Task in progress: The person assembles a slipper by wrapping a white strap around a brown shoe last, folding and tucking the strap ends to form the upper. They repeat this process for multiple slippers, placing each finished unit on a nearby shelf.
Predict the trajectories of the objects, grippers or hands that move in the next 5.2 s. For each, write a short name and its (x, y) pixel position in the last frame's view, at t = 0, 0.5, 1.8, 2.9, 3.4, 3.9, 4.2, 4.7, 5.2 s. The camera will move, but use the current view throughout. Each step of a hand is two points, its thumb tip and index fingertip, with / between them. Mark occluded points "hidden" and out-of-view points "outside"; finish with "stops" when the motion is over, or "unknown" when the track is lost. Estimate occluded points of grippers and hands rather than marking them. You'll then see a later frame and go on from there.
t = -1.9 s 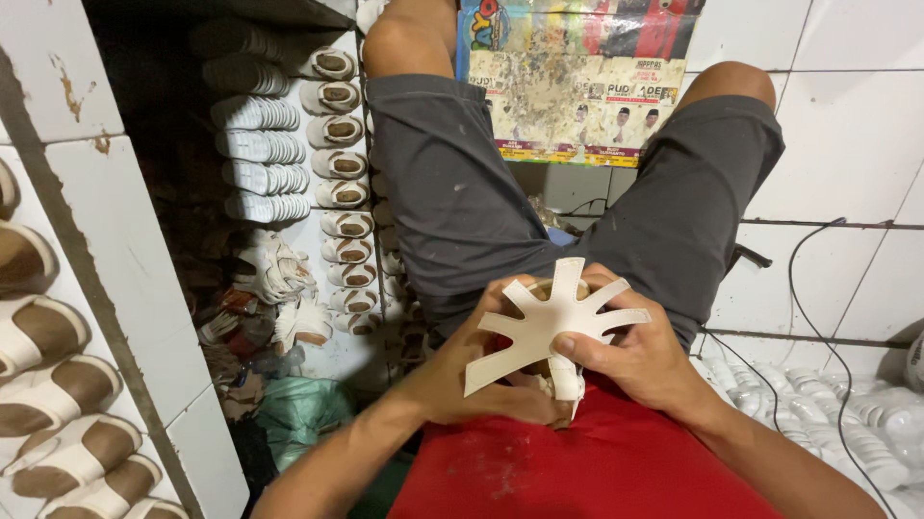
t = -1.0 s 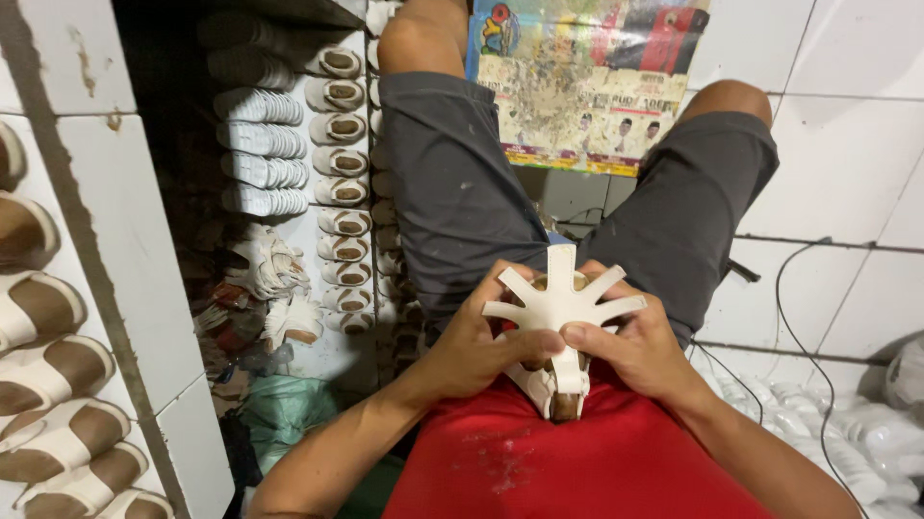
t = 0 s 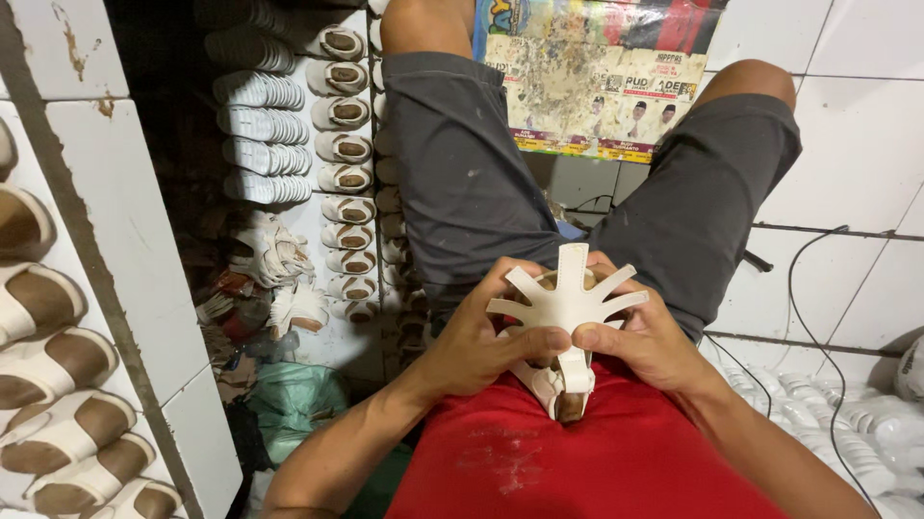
brown shoe last with white strap upper: (566, 329) (533, 347) (526, 385) (626, 356) (597, 326) (599, 351) (616, 373) (616, 368) (582, 354)
left hand: (560, 339)/(549, 286) (519, 358)/(504, 298) (493, 366)/(511, 326) (586, 340)/(584, 330) (545, 295)/(557, 293) (551, 319)/(558, 321) (583, 334)/(587, 338) (591, 352)/(627, 240) (582, 344)/(574, 292)
right hand: (579, 334)/(562, 283) (564, 345)/(555, 312) (555, 370)/(477, 289) (669, 360)/(642, 300) (625, 317)/(607, 265) (633, 346)/(615, 282) (671, 371)/(638, 313) (639, 388)/(625, 275) (634, 314)/(617, 278)

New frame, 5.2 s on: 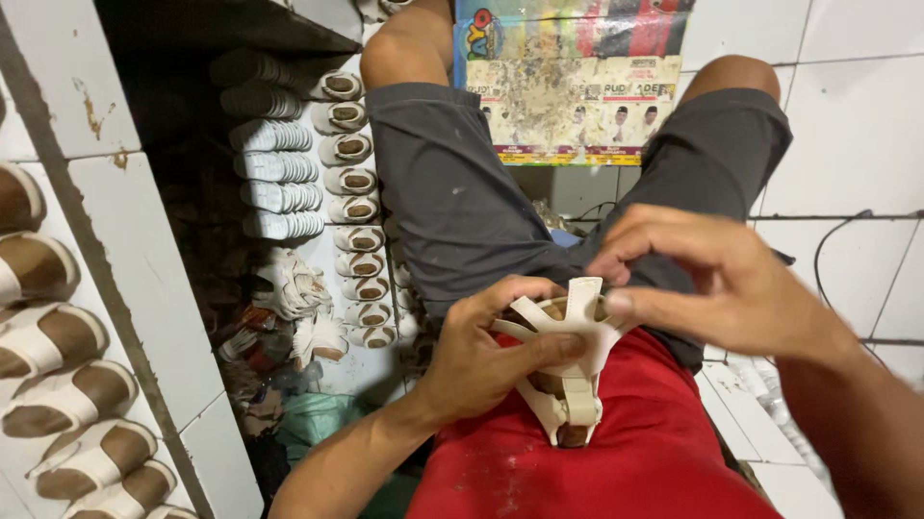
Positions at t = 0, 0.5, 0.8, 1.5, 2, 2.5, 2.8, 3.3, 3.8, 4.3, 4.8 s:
brown shoe last with white strap upper: (567, 358) (572, 369) (570, 370) (564, 372) (577, 392) (571, 408) (569, 397) (530, 360) (529, 366) (536, 393) (541, 354)
left hand: (568, 348)/(557, 297) (577, 363)/(567, 311) (572, 368)/(569, 311) (567, 367)/(562, 316) (576, 423)/(561, 361) (562, 441)/(559, 378) (563, 422)/(559, 357) (507, 352)/(504, 303) (500, 361)/(500, 312) (516, 403)/(522, 339) (537, 353)/(536, 305)
right hand: (614, 313)/(593, 279) (588, 291)/(594, 300) (588, 293)/(582, 298) (607, 319)/(587, 305) (615, 395)/(600, 356) (613, 418)/(593, 380) (615, 404)/(592, 365) (568, 305)/(555, 304) (563, 305)/(559, 313) (557, 366)/(480, 277) (605, 328)/(584, 294)

